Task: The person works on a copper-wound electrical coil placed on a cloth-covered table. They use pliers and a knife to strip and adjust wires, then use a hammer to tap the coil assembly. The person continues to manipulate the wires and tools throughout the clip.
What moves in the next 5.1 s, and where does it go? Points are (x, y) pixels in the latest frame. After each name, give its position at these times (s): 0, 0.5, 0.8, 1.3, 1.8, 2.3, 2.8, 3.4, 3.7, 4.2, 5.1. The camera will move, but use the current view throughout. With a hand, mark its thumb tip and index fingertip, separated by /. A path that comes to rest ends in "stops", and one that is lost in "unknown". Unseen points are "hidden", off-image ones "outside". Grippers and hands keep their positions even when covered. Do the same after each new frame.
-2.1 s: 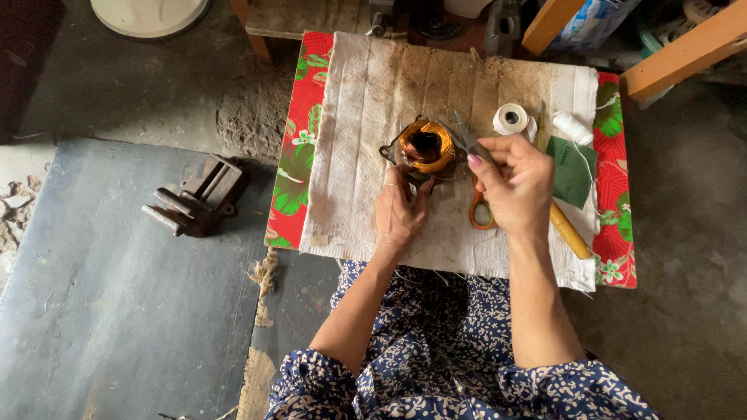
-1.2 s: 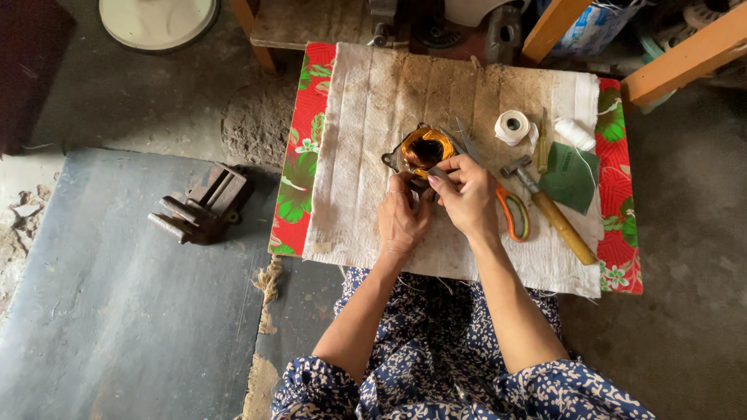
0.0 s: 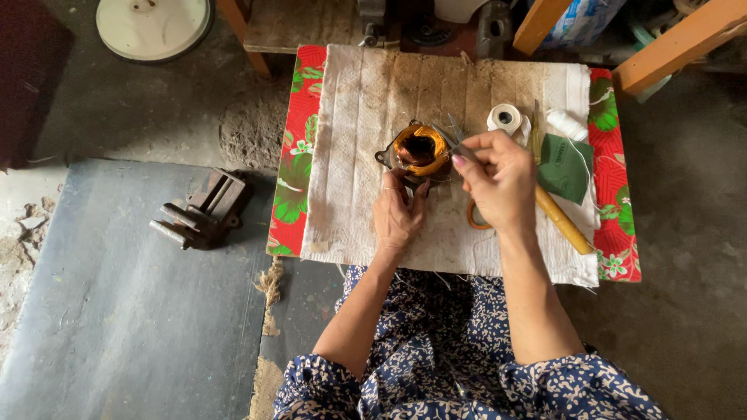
copper-wound motor coil: (419, 152) (418, 153) (427, 149) (428, 156) (427, 154) (437, 157) stops
flat metal knife blade: (454, 145) (527, 136) (527, 156) (497, 154) stops
left hand: (424, 185)/(404, 173) (418, 182)/(393, 173) (389, 173)/(385, 163) (396, 170)/(401, 170) (390, 170)/(400, 183) (411, 192)/(395, 176) (426, 196)/(428, 174) (440, 196)/(444, 186) (443, 197)/(446, 188) (445, 195)/(446, 186) (450, 192)/(453, 182)
right hand: (458, 156)/(463, 147) (512, 135)/(522, 118) (523, 140)/(539, 123) (503, 156)/(460, 167) (501, 136)/(466, 158) (479, 147)/(488, 134) (470, 174)/(473, 171) (464, 190)/(466, 184) (467, 194)/(478, 175) (475, 192)/(490, 161) (473, 182)/(473, 164)

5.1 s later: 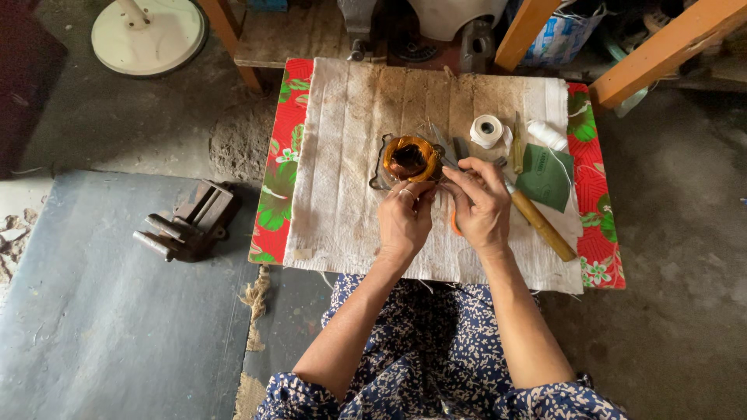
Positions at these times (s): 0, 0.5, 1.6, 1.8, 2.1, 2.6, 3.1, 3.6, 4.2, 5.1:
left hand: (427, 194)/(429, 184) (427, 193)/(429, 185) (426, 196)/(427, 187) (425, 195)/(429, 187) (426, 194)/(429, 188) (427, 194)/(429, 187) (427, 194)/(429, 187) (424, 193)/(428, 188) (425, 193)/(427, 188) (404, 204)/(397, 184)
right hand: (448, 185)/(447, 166) (446, 186)/(446, 172) (452, 182)/(445, 194) (467, 176)/(461, 178) (452, 191)/(447, 181) (450, 189)/(447, 183) (445, 186)/(447, 192) (463, 188)/(467, 173) (451, 190)/(441, 182) (470, 176)/(468, 173)

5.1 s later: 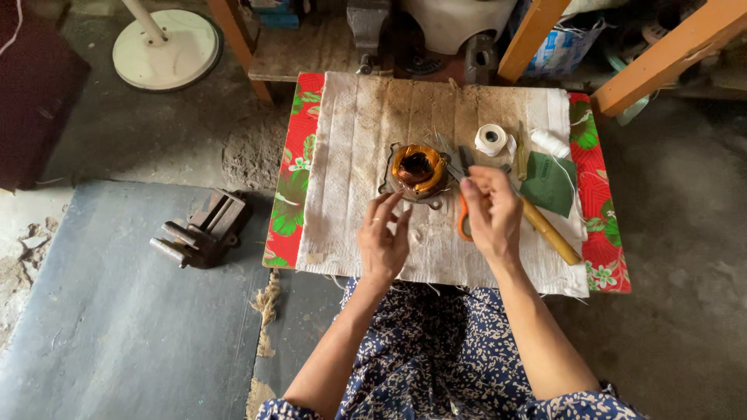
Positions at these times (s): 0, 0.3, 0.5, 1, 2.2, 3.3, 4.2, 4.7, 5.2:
left hand: (405, 211)/(398, 192) (364, 209)/(354, 198) (359, 211)/(349, 197) (360, 208)/(346, 196) (361, 209)/(353, 202) (364, 210)/(357, 204) (364, 167)/(360, 168) (368, 162)/(376, 171) (366, 148)/(362, 156)
right hand: (469, 184)/(467, 181) (463, 201)/(466, 194) (468, 189)/(480, 175) (447, 185)/(453, 171) (483, 126)/(485, 123) (437, 113)/(436, 109) (474, 208)/(480, 195) stops

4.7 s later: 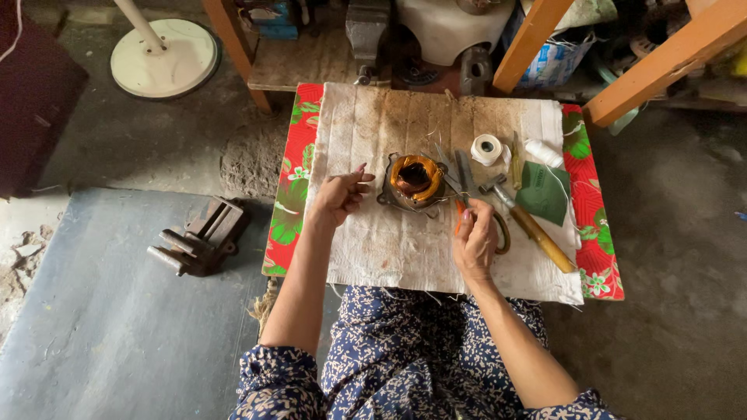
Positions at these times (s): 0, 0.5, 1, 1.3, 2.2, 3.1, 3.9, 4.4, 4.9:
left hand: (362, 169)/(370, 179) (359, 156)/(356, 164) (358, 143)/(349, 145) (361, 142)/(351, 144) (377, 194)/(377, 190) (388, 199)/(385, 198) (399, 214)/(393, 204) (392, 214)/(388, 208) (392, 216)/(387, 203)
right hand: (468, 212)/(474, 201) (466, 213)/(473, 206) (465, 212)/(469, 207) (464, 212)/(470, 206) (460, 206)/(472, 191) (439, 182)/(436, 188) (461, 180)/(455, 176) (451, 199)/(469, 179) (449, 200)/(449, 185)

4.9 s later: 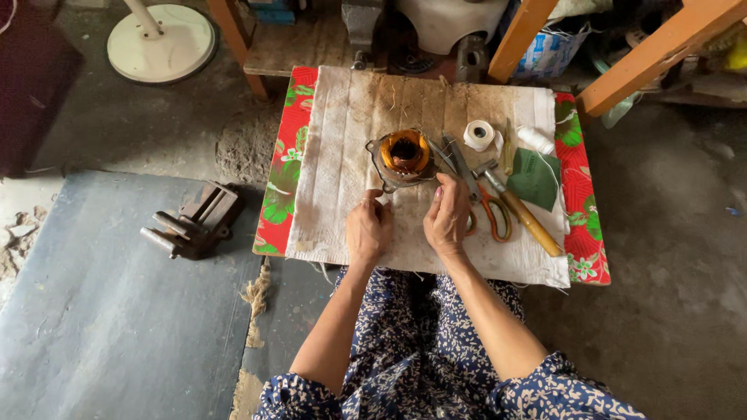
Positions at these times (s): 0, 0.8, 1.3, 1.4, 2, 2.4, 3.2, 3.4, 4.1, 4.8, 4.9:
right hand: (441, 189)/(441, 174) (419, 204)/(396, 177) (419, 200)/(393, 173) (419, 199)/(394, 172) (418, 200)/(394, 172) (417, 200)/(394, 172) (436, 131)/(421, 102) (425, 141)/(401, 118) (424, 149)/(402, 138) (433, 151)/(415, 131) (436, 136)/(428, 107)

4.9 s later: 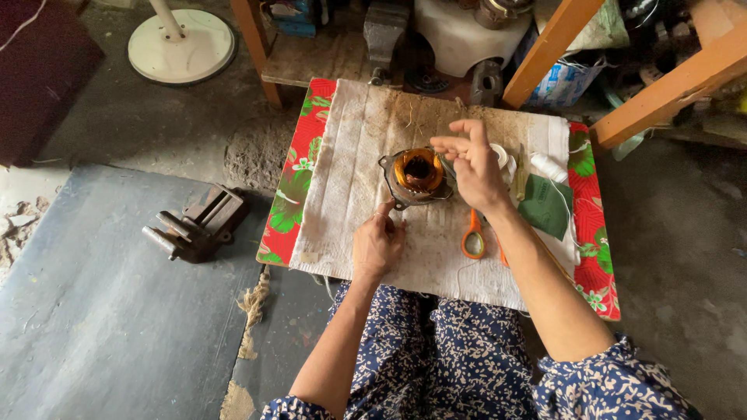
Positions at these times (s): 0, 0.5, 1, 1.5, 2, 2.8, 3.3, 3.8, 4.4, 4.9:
right hand: (458, 159)/(453, 130) (435, 156)/(435, 135) (430, 146)/(427, 129) (421, 160)/(416, 142) (412, 155)/(413, 148) (427, 145)/(421, 133) (415, 163)/(413, 153) (413, 163)/(403, 153) (414, 163)/(406, 153) (586, 148)/(595, 141)

